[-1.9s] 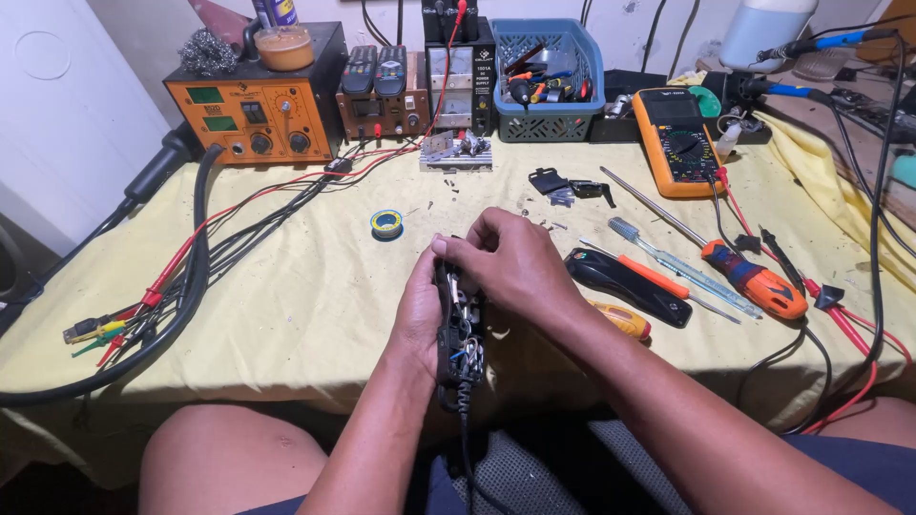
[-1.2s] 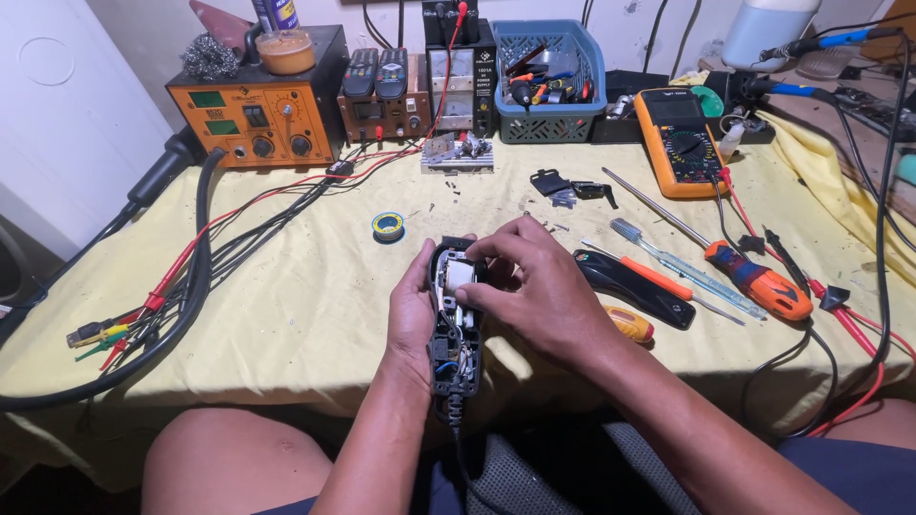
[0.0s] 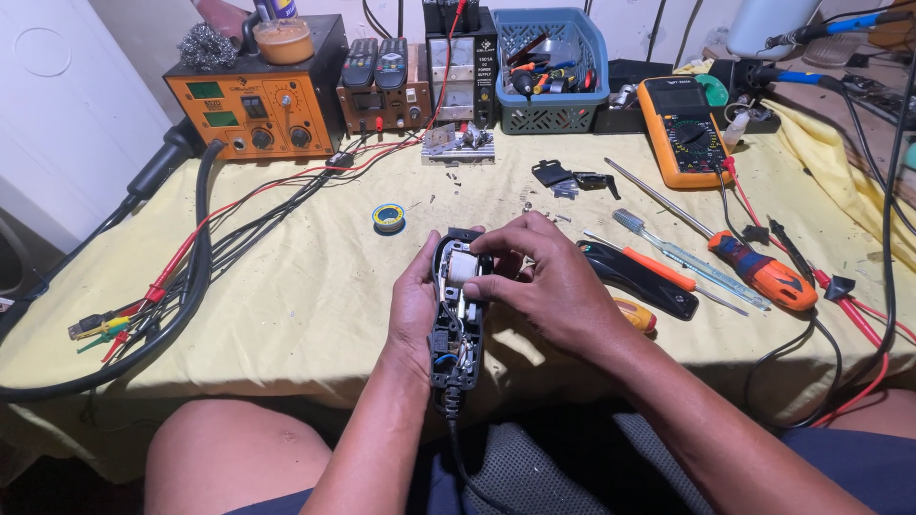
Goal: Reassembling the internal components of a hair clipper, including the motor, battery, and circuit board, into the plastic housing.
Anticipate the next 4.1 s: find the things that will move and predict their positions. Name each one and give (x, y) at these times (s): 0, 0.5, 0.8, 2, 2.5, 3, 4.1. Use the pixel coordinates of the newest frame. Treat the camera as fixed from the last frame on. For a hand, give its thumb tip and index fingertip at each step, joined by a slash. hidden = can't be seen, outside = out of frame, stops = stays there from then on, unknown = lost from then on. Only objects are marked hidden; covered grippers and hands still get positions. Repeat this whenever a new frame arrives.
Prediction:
open black hair clipper housing: (458, 310) (460, 312) (474, 315) (470, 324) (471, 322) (469, 322) (466, 304)
clipper motor with white coil: (462, 266) (460, 269) (483, 275) (479, 282) (477, 280) (476, 281) (461, 261)
left hand: (441, 231)/(485, 225) (442, 234)/(483, 224) (461, 237)/(502, 234) (493, 285)/(497, 238) (492, 284)/(494, 238) (491, 284)/(495, 234) (465, 234)/(463, 217)
right hand: (467, 284)/(471, 246) (492, 278)/(489, 258) (495, 277)/(491, 268) (488, 284)/(490, 275) (483, 282)/(488, 278) (494, 281)/(490, 275) (512, 280)/(502, 268)

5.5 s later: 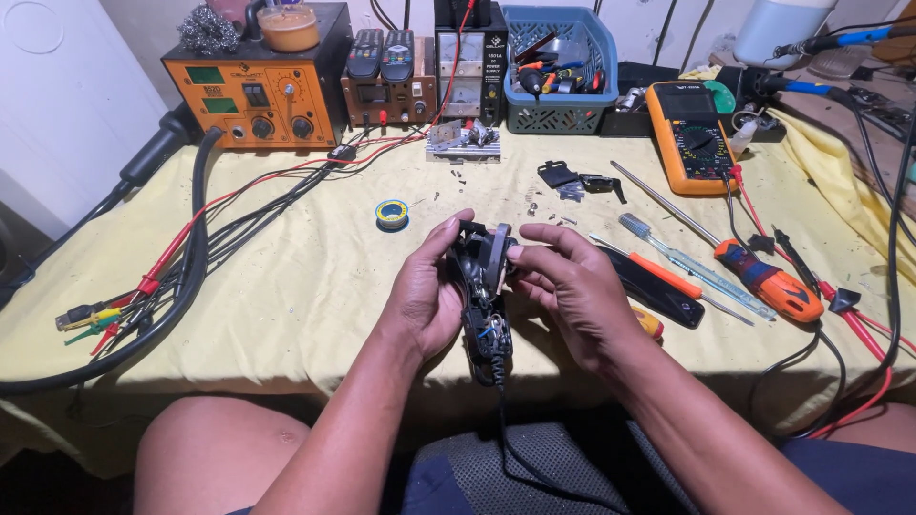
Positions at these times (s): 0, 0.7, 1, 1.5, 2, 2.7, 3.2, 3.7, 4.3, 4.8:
clipper motor with white coil: (494, 259) (539, 298) (541, 309) (542, 314) stops
left hand: (458, 222)/(471, 216) (451, 223)/(470, 213) (449, 225)/(470, 214) (452, 223)/(469, 215) (450, 226)/(464, 218) (451, 226)/(465, 218) (460, 222)/(467, 219) (489, 267)/(472, 218) stops
right hand: (504, 252)/(518, 235) (546, 319)/(529, 269) (553, 343)/(533, 273) (551, 346)/(526, 281) (551, 346)/(522, 292) (532, 343)/(519, 288) stops

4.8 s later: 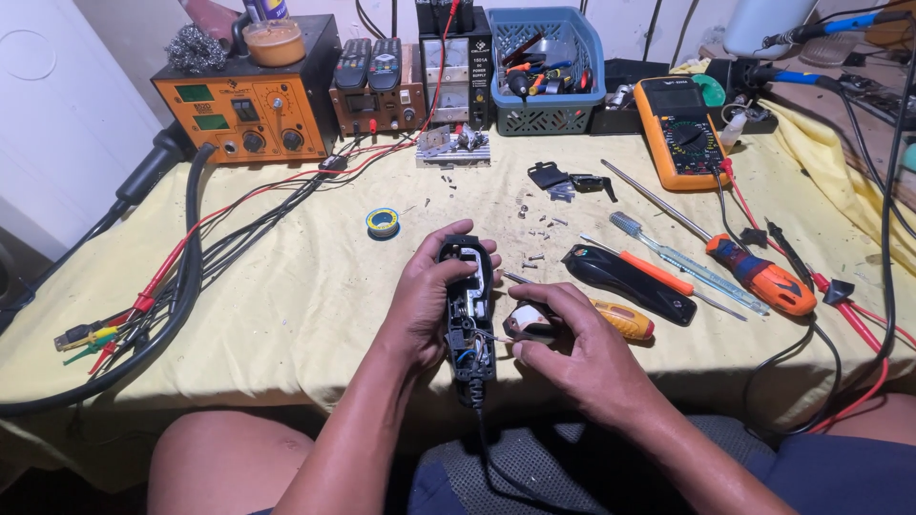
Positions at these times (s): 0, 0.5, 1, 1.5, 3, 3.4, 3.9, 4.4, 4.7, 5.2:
left hand: (475, 267)/(471, 226) (454, 240)/(475, 221) (456, 237)/(472, 219) (454, 236)/(472, 217) (461, 232)/(476, 224) (443, 227)/(472, 241) (447, 228)/(468, 236) (448, 225)/(469, 234) (446, 223)/(470, 238) (448, 233)/(471, 237)
right hand: (516, 346)/(503, 294) (496, 269)/(493, 263) (474, 264)/(491, 262) (473, 270)/(485, 261) (481, 270)/(489, 259) (477, 274)/(483, 260) (465, 273)/(472, 258) (468, 274)/(477, 264) (472, 265)/(483, 251) (488, 269)/(483, 269)

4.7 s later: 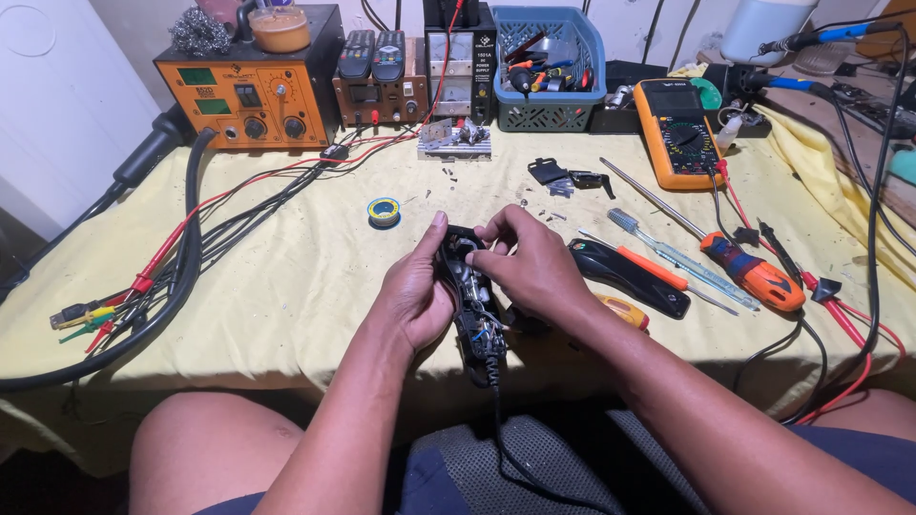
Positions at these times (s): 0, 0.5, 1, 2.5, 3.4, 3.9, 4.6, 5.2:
yellow-handled screwdriver: (623, 310) (623, 310) (623, 310) (623, 310) (623, 310) (623, 310) (623, 310) (589, 318)
right hand: (474, 254)/(484, 242) (489, 258)/(483, 259) (481, 250)/(477, 258) (631, 256)/(613, 259) (634, 258)/(615, 266) (630, 260)/(614, 269) (642, 255)/(627, 259) (552, 287)/(544, 295)

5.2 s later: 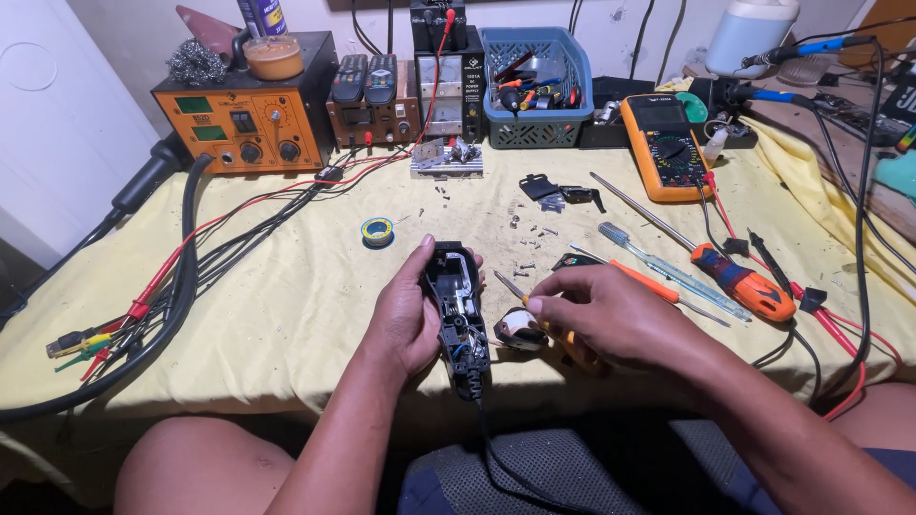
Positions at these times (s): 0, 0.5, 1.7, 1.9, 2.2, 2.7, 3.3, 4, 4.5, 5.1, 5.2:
clipper motor with white coil: (520, 329) (520, 329) (520, 329) (520, 329) (520, 329) (520, 329) (520, 329) (520, 323) (490, 277) (496, 284) (497, 285)
yellow-handled screwdriver: (568, 339) (566, 343) (568, 348) (568, 346) (569, 344) (551, 325) (572, 329) (577, 328) (582, 327) hidden hidden
right hand: (541, 305)/(534, 311) (545, 315)/(546, 323) (557, 323)/(544, 318) (548, 323)/(540, 321) (541, 316)/(537, 322) (578, 406)/(575, 388) (585, 346)/(576, 306) (517, 353)/(505, 305) (479, 297)/(476, 266) (498, 277)/(497, 274) (496, 276)/(497, 279)

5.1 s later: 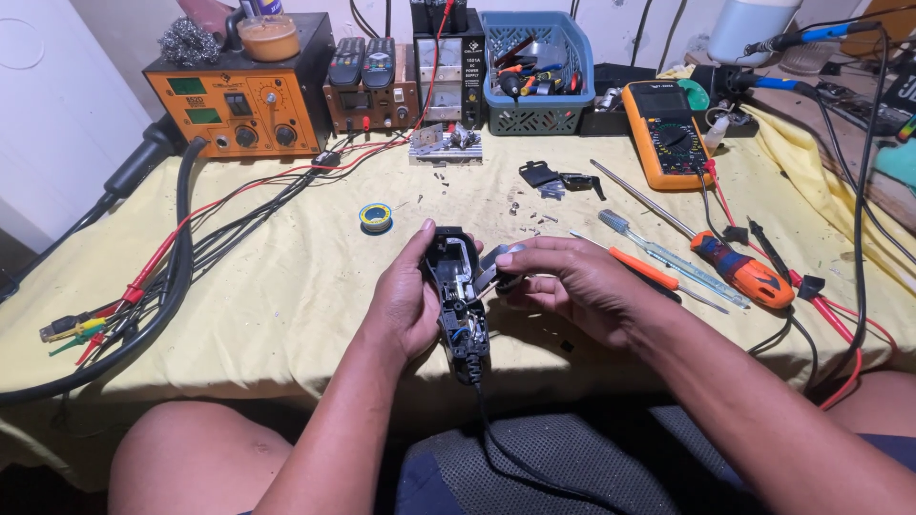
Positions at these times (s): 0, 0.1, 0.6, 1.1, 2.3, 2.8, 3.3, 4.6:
clipper motor with white coil: (497, 269) (497, 271) (501, 282) stops
right hand: (499, 263)/(497, 260) (496, 261)/(497, 265) (501, 260)/(493, 270) (510, 263)/(503, 281) (521, 281)/(498, 271) (518, 291)/(496, 271) (517, 296)/(498, 267) (513, 272)/(502, 278)

